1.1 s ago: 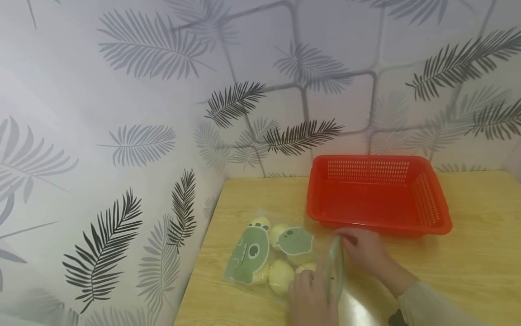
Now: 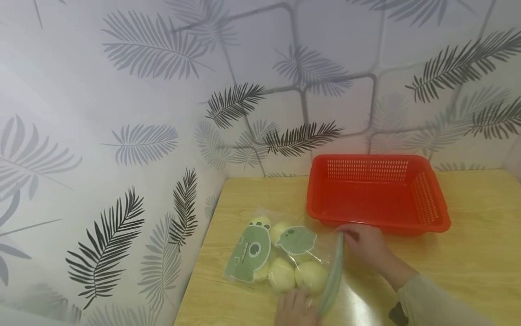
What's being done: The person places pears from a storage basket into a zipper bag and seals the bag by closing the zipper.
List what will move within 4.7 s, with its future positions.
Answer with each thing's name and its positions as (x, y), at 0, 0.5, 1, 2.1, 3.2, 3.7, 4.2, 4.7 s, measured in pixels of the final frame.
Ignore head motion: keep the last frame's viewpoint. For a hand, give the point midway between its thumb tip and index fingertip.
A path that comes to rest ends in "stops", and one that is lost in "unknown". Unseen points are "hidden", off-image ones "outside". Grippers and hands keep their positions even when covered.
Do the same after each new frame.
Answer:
left hand: (314, 303) (314, 309) (314, 307) (318, 306) (319, 310) (320, 315) (320, 317) (319, 322)
right hand: (336, 227) (337, 227) (340, 230) (317, 306) (322, 293) (329, 271) (332, 254) (335, 237)

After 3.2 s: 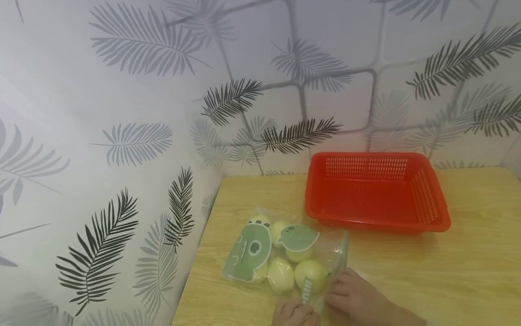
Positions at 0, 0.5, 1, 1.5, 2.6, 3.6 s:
left hand: (318, 310) (319, 316) (320, 318) (318, 322) (319, 323) (318, 299)
right hand: (321, 294) (328, 271) (331, 254) (334, 236) (335, 251) (338, 275)

